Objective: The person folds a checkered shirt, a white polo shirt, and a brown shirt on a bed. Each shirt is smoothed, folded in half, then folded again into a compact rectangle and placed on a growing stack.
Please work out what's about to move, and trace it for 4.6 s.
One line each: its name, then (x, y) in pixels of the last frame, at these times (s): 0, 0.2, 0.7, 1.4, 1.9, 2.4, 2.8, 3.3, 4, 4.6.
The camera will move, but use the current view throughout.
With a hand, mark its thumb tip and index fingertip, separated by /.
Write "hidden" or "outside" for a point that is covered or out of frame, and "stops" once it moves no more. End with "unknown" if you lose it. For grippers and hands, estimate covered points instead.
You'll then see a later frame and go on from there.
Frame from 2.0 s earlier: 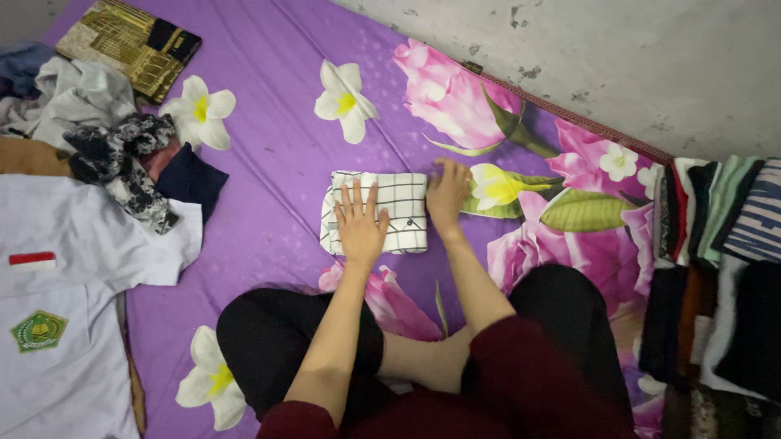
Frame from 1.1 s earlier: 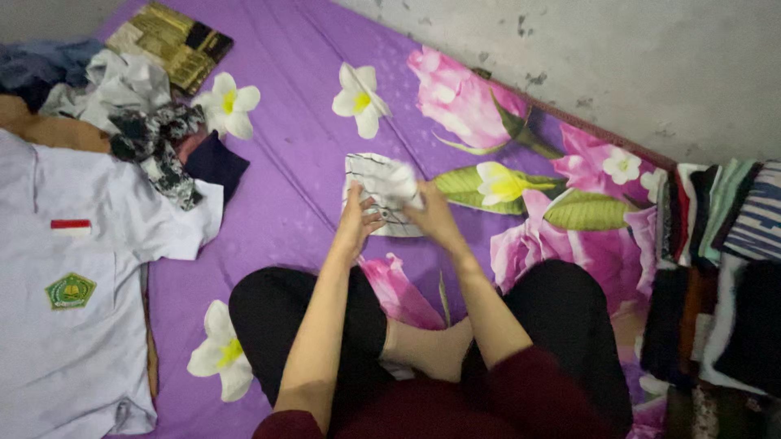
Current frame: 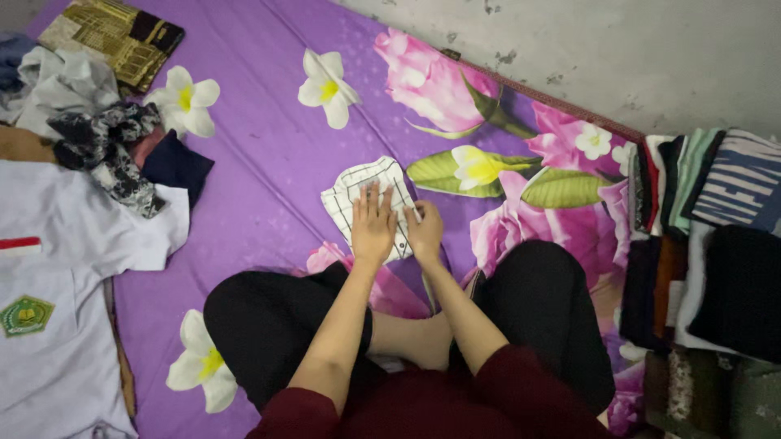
white checkered shirt: (371, 209) (372, 207) (376, 207) (372, 208) (387, 224) (488, 241) (674, 394) outside outside outside
left hand: (396, 212)/(389, 186) (394, 209)/(385, 182) (368, 198)/(355, 178) (334, 212)/(322, 217) (381, 239)/(355, 206) (466, 262)/(463, 210) (601, 404)/(627, 301) outside outside outside
right hand: (408, 208)/(415, 203) (411, 205)/(417, 206) (376, 203)/(385, 180) (407, 197)/(412, 192) (409, 208)/(406, 201) (515, 247)/(506, 213) (680, 406)/(683, 351) outside outside outside

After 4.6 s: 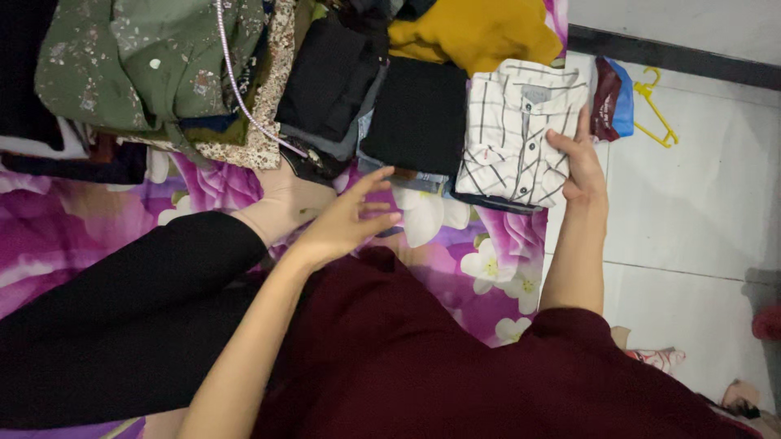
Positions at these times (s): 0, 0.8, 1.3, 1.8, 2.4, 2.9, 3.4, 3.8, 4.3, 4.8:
white checkered shirt: (519, 137) (484, 129) (333, 164) hidden hidden hidden hidden hidden hidden hidden
left hand: (396, 221)/(392, 171) (386, 204)/(382, 171) (11, 394)/(23, 335) outside outside outside outside outside unknown
right hand: (550, 137)/(577, 100) (431, 133)/(459, 84) (102, 298)/(32, 236) outside outside outside outside outside outside outside

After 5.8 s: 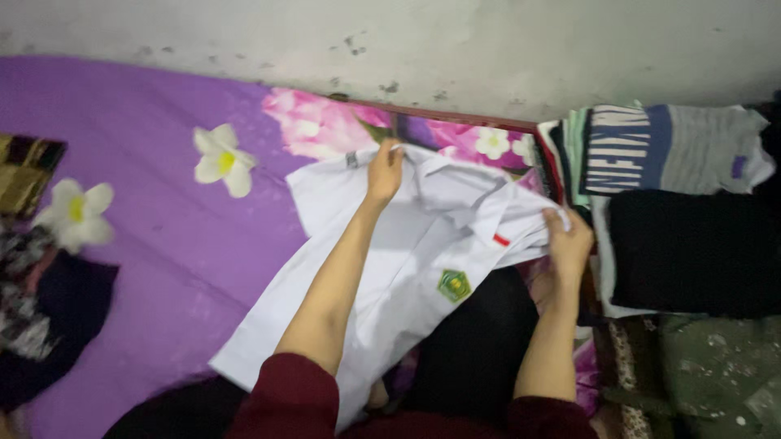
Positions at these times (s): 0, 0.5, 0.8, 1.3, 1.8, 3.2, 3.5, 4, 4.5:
white collared shirt with green badge: (390, 262) (471, 208) (412, 221) (306, 254) (307, 249) (322, 265) (325, 248) (313, 241) (312, 228)
left hand: (399, 150)/(396, 142) (458, 63)/(464, 65) (342, 169)/(350, 147) (152, 195)/(159, 182) (300, 269)/(285, 241) (217, 200)/(200, 198) (183, 153)/(175, 154) (214, 181)/(197, 167) (305, 256)/(296, 234)
right hand: (547, 213)/(553, 211) (624, 200)/(624, 202) (401, 293)/(397, 268) (220, 374)/(204, 342) (360, 216)/(358, 193) (437, 167)/(443, 160) (445, 137)/(456, 130) (404, 148)/(410, 124) (409, 211)/(410, 204)

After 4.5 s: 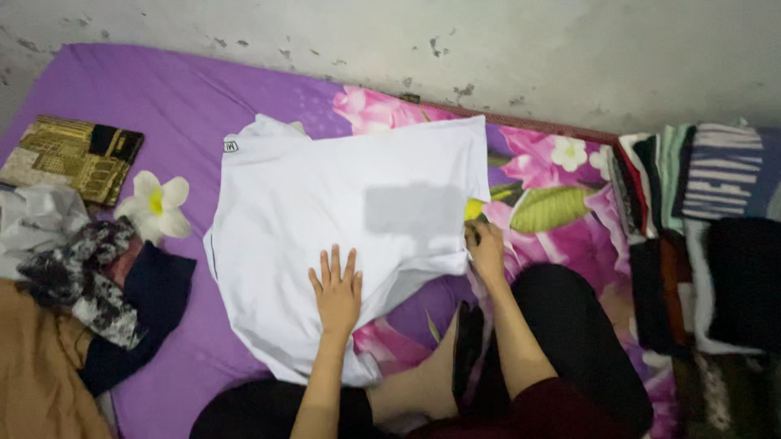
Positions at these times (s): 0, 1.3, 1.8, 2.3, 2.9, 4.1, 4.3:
white collared shirt with green badge: (348, 226) (365, 246) (363, 235) (373, 247) (371, 254) (349, 206) (349, 218)
left hand: (359, 274)/(352, 250) (367, 341)/(386, 318) (350, 337)/(365, 301) (360, 408)/(356, 390) (359, 401)/(361, 388) (215, 275)/(211, 284) (233, 303)/(227, 300)
right hand: (468, 230)/(468, 223) (528, 245)/(535, 232) (500, 257)/(489, 252) (554, 268)/(538, 266) (548, 279)/(539, 269) (500, 195)/(504, 197) (497, 206)/(500, 209)

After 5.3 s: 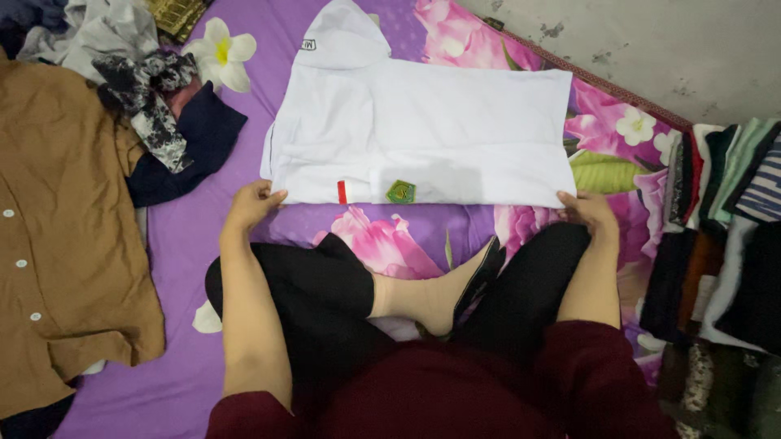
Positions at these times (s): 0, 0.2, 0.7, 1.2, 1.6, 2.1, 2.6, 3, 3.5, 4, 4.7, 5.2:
left hand: (287, 194)/(281, 196) (283, 202)/(274, 198) (345, 177)/(344, 177) (395, 205)/(381, 191) (399, 195)/(399, 183) (405, 191)/(403, 160) (410, 161)/(408, 154) (433, 185)/(430, 152) (401, 193)/(409, 168) (367, 193)/(364, 164) (286, 179)/(279, 161) (291, 215)/(290, 190)
right hand: (559, 190)/(560, 194) (557, 189)/(565, 190) (479, 167)/(483, 162) (431, 163)/(433, 162) (510, 168)/(515, 154) (534, 167)/(545, 148) (575, 155)/(577, 152) (573, 151)/(583, 146) (490, 168)/(490, 145) (458, 179)/(464, 166) (580, 165)/(602, 142) (447, 167)/(453, 143)

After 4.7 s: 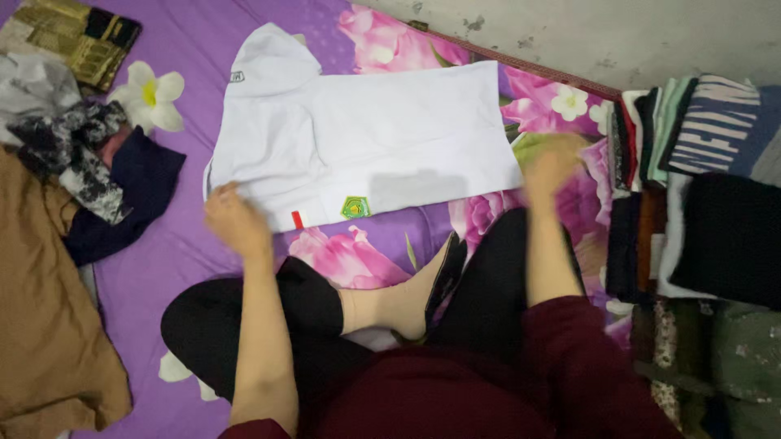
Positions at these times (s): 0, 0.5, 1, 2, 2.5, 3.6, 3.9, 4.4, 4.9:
white collared shirt with green badge: (360, 143) (378, 148) (377, 148) (375, 150) (373, 151) (369, 147) (371, 151) (376, 147) (379, 155)
left hand: (248, 208)/(238, 190) (259, 243)/(256, 218) (326, 188)/(323, 176) (302, 147)/(279, 121) (255, 152)/(274, 163) (257, 212)/(243, 172) (284, 215)/(274, 180) (262, 186)/(256, 166) (278, 131)/(270, 108)
right hand: (535, 154)/(552, 130) (408, 174)/(410, 150) (284, 104)/(288, 90) (324, 129)/(326, 114) (316, 123)/(309, 110) (328, 207)/(325, 198) (334, 209)/(328, 203) (444, 168)/(448, 153) (441, 117)/(440, 98)

